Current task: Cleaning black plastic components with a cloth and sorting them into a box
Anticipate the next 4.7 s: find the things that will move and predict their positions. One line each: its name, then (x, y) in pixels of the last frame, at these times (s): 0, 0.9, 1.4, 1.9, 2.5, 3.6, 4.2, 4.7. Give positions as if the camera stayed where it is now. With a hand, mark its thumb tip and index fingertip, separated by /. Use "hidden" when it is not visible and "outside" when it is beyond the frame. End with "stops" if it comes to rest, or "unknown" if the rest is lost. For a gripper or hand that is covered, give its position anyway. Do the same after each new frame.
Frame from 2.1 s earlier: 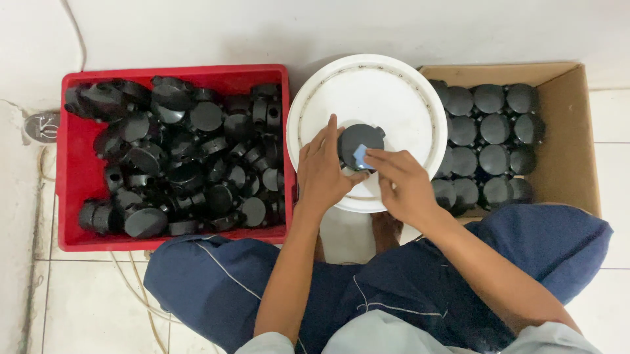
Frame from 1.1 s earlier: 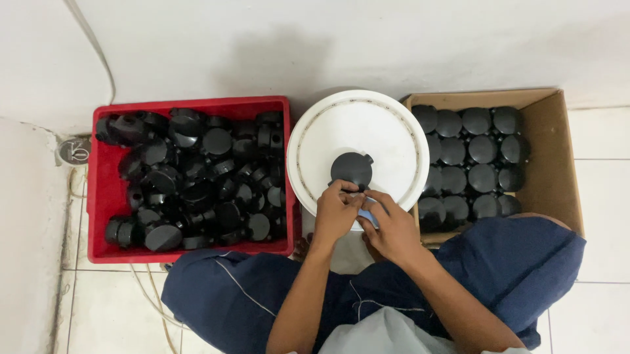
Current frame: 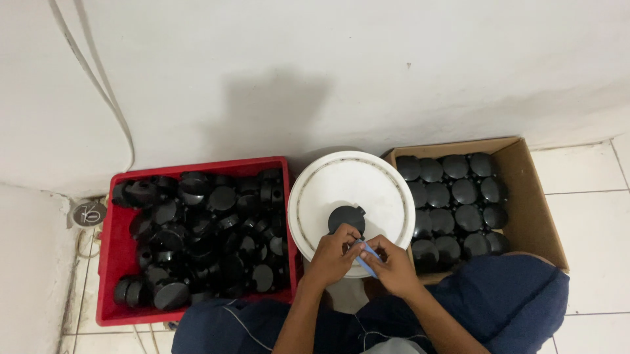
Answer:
black round plastic junction box: (346, 220) (345, 223) (345, 223) (344, 223) (333, 224) (346, 222) stops
small blue cloth: (366, 258) (358, 214) (357, 211) (353, 208) (328, 212) (356, 225) (354, 233) (351, 211)
left hand: (363, 244)/(359, 238) (353, 246)/(333, 204) (351, 246)/(329, 204) (349, 245)/(327, 203) (335, 239)/(318, 201) (350, 243)/(315, 199) (350, 246)/(320, 200) (349, 246)/(320, 200)
right hand: (363, 253)/(362, 251) (355, 210)/(362, 210) (356, 208)/(361, 208) (353, 205)/(358, 205) (331, 215)/(333, 213) (354, 224)/(359, 224) (353, 233)/(354, 231) (351, 210)/(355, 209)

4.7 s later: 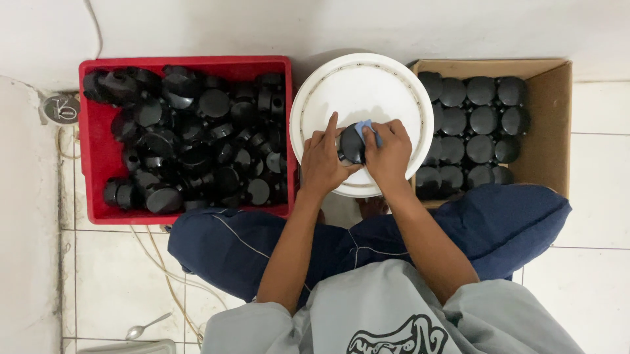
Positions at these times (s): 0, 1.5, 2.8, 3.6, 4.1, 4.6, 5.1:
black round plastic junction box: (355, 144) (366, 147) (365, 148) (368, 146) (364, 146) (367, 150) (375, 148)
small blue cloth: (366, 130) (390, 135) (385, 149) (367, 151) (381, 160) (392, 147) (400, 136)
left hand: (359, 168)/(334, 113) (372, 162)/(366, 132) (367, 157)/(360, 135) (366, 161)/(366, 136) (363, 157)/(357, 134) (374, 158)/(366, 137) (380, 154)/(377, 133)
right hand: (366, 129)/(371, 128) (392, 130)/(392, 131) (384, 147)/(389, 148) (367, 153)/(371, 150) (382, 156)/(386, 155) (396, 141)/(398, 141) (406, 131)/(404, 130)

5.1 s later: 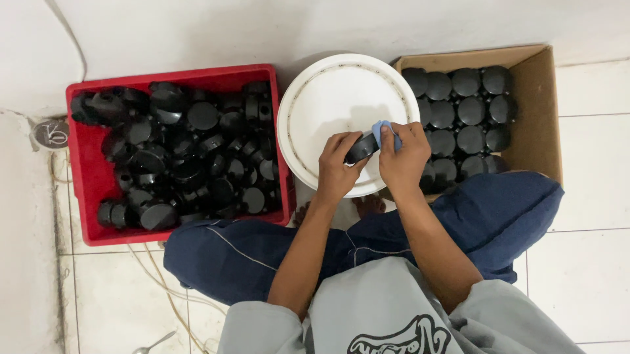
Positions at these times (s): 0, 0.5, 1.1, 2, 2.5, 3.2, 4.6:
small blue cloth: (384, 133) (393, 137) (392, 142) (376, 169) (382, 169) (394, 154) (388, 167)
right hand: (390, 127)/(388, 127) (398, 131)/(399, 131) (399, 137)/(400, 138) (374, 160)/(371, 159) (377, 157)/(383, 152) (392, 147)/(394, 139) (391, 155)/(393, 151)

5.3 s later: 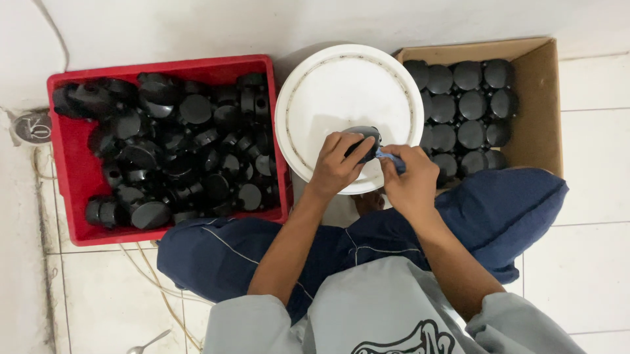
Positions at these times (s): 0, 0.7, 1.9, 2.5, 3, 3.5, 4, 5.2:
black round plastic junction box: (361, 144) (356, 138) (357, 137) (352, 138) (354, 138) (354, 139) (360, 137) (370, 133)
small blue cloth: (390, 158) (374, 139) (366, 142) (369, 126) (371, 121) (368, 123) (394, 126) hidden
left hand: (371, 152)/(375, 141) (359, 133)/(342, 108) (363, 169)/(340, 118) (364, 169)/(330, 111) (365, 168)/(328, 111) (365, 168)/(327, 113) (371, 165)/(346, 116) (331, 143)/(359, 138)
right hand: (385, 157)/(382, 152) (382, 136)/(384, 132) (366, 156)/(362, 144) (367, 138)/(364, 125) (370, 133)/(364, 123) (370, 135)/(364, 125) (397, 135)/(395, 124) (392, 144)/(400, 122)

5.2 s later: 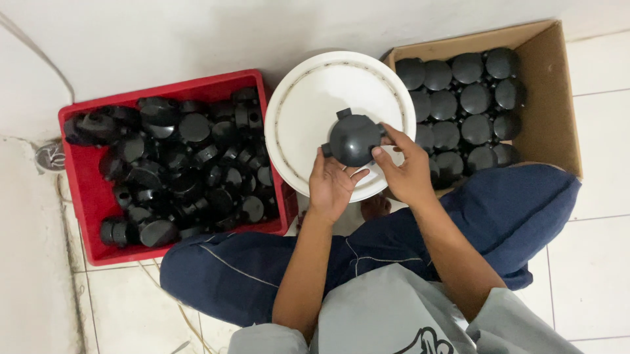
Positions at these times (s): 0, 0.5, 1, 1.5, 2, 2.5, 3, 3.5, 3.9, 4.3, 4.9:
black round plastic junction box: (354, 140) (481, 103) (458, 77) (440, 77) (440, 69) stops
left hand: (318, 153)/(346, 146) (454, 139)/(445, 108) (446, 111)/(432, 97) (436, 107)/(420, 96) (436, 105)/(419, 95) (440, 105)/(424, 92) (439, 77)/(418, 57) (233, 159)/(213, 148) (219, 197)/(211, 201) (208, 203)/(205, 213) (209, 197)/(206, 209)
right hand: (376, 149)/(383, 126) (493, 120)/(513, 94) (476, 75)/(478, 66) (456, 73)/(459, 69) (451, 69)/(459, 66) (465, 74)/(475, 64) (472, 54)/(480, 35) (256, 148)/(252, 132) (232, 201)/(236, 187) (229, 193)/(235, 178) (225, 188)/(222, 177)

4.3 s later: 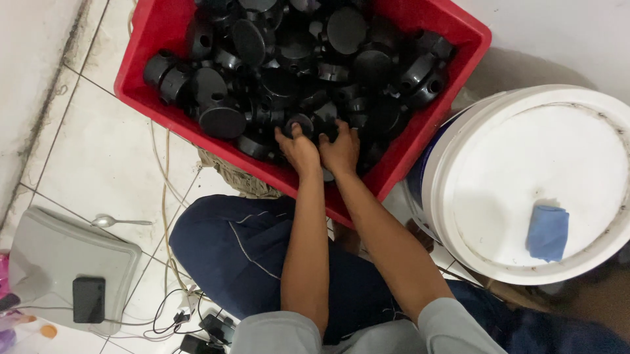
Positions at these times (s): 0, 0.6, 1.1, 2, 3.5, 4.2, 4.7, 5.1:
small blue cloth: (547, 232) (547, 232) (547, 232) (575, 235) (526, 195) (547, 232) (541, 232) (529, 217)
black round plastic junction box: (300, 126) (311, 127) (379, 133) (543, 221) (533, 217) (547, 223) (546, 223) (543, 218)
left hand: (293, 126)/(276, 129) (296, 118)/(276, 124) (344, 131)/(346, 115) (527, 213)/(522, 196) (519, 243)/(545, 186) (522, 248)/(551, 189) (524, 249)/(551, 189) (514, 243)/(547, 186)
right hand: (323, 134)/(338, 121) (326, 127)/(332, 111) (408, 137)/(423, 114) (585, 245)/(593, 243) (527, 215)/(531, 211) (554, 249)/(554, 243) (548, 251)/(548, 247) (532, 237)/(529, 234)

